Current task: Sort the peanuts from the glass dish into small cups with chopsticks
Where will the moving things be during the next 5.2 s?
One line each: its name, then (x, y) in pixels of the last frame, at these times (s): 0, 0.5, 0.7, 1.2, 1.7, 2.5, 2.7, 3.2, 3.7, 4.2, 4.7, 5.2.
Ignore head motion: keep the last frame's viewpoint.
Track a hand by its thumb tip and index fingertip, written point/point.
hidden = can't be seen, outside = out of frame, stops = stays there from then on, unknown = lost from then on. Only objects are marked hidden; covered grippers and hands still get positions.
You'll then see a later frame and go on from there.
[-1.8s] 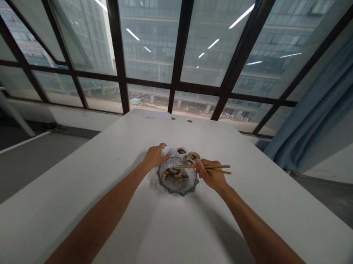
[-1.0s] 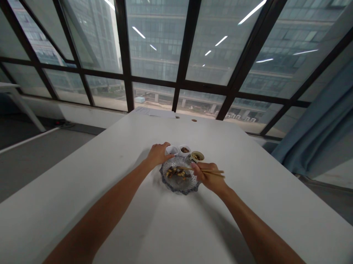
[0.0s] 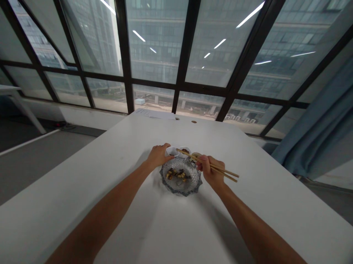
pair of wooden chopsticks: (208, 164) (206, 165) (201, 172) (201, 174) (200, 170) (203, 170) (200, 171) (212, 166) (225, 161) (201, 162) (202, 175) (199, 174)
left hand: (174, 157)/(171, 147) (174, 157)/(170, 147) (174, 157)/(171, 147) (175, 157)/(171, 148) (175, 157)/(170, 147) (175, 156)/(171, 147) (175, 157)/(171, 147) (175, 157)/(172, 146) (174, 152)/(175, 139) (176, 154)/(174, 140) (174, 156)/(172, 145) (174, 156)/(171, 146)
right hand: (203, 155)/(197, 165) (199, 155)/(194, 163) (191, 165)/(194, 177) (187, 167)/(191, 179) (187, 162)/(191, 175) (194, 163)/(194, 174) (190, 164)/(193, 176) (210, 155)/(203, 164) (230, 150)/(218, 158) (191, 156)/(190, 160) (193, 167)/(192, 178) (187, 168)/(190, 179)

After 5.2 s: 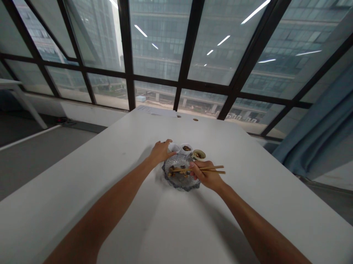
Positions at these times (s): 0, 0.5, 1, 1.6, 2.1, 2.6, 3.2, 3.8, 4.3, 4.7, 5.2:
pair of wooden chopsticks: (201, 170) (215, 168) (221, 170) (237, 171) (233, 171) (211, 177) (211, 178) (206, 182) (211, 181) (222, 168) (228, 166)
left hand: (176, 153)/(173, 143) (171, 152)/(166, 142) (159, 157)/(153, 144) (160, 159)/(154, 146) (160, 159)/(154, 146) (161, 159)/(155, 146) (161, 159)/(155, 147) (162, 159)/(156, 147) (162, 159)/(156, 147) (162, 160)/(156, 147) (161, 156)/(153, 145)
right hand: (189, 165)/(191, 175) (218, 157)/(209, 166) (228, 162)/(215, 168) (241, 162)/(226, 166) (226, 160)/(217, 166) (202, 170)/(202, 180) (201, 170)/(200, 180) (194, 176)/(195, 183) (197, 171)/(199, 182) (215, 160)/(211, 167) (222, 155)/(216, 163)

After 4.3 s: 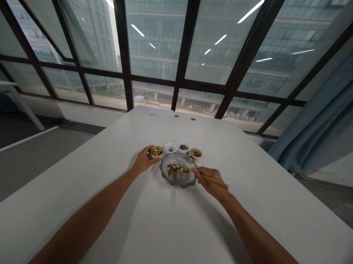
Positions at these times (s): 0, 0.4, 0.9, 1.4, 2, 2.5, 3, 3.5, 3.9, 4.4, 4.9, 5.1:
pair of wooden chopsticks: (207, 178) (217, 166) (222, 163) (217, 170) (204, 159) (201, 171) (201, 173) (212, 165) (199, 163) (206, 166) (196, 179) (203, 171)
left hand: (160, 158)/(154, 146) (159, 159)/(154, 147) (158, 155)/(151, 145) (172, 153)/(169, 139) (171, 153)/(170, 139) (165, 152)/(162, 143) (157, 156)/(153, 145) (157, 158)/(152, 146) stops
right hand: (193, 169)/(196, 179) (210, 157)/(207, 165) (217, 153)/(211, 160) (206, 161)/(204, 166) (197, 151)/(193, 159) (192, 162)/(192, 175) (192, 164)/(193, 176) (214, 155)/(208, 163) (194, 155)/(188, 163) (193, 158)/(190, 167) (183, 172)/(188, 183) (193, 162)/(192, 173)

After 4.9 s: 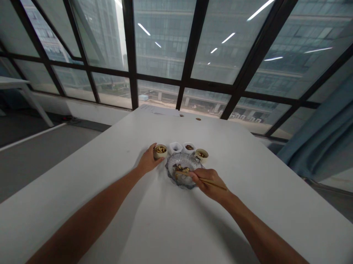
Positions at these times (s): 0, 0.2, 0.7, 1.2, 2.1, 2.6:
pair of wooden chopsticks: (203, 180) (210, 172) (216, 168) (224, 167) (222, 159) (211, 168)
left hand: (163, 158)/(156, 144) (163, 158)/(156, 144) (162, 158)/(156, 144) (178, 153)/(175, 140) (188, 151)/(187, 135) (184, 149)/(181, 139)
right hand: (190, 172)/(194, 184) (200, 163)/(198, 174) (215, 159)/(208, 166) (218, 157)/(210, 163) (216, 150)/(209, 157) (200, 162)/(202, 173)

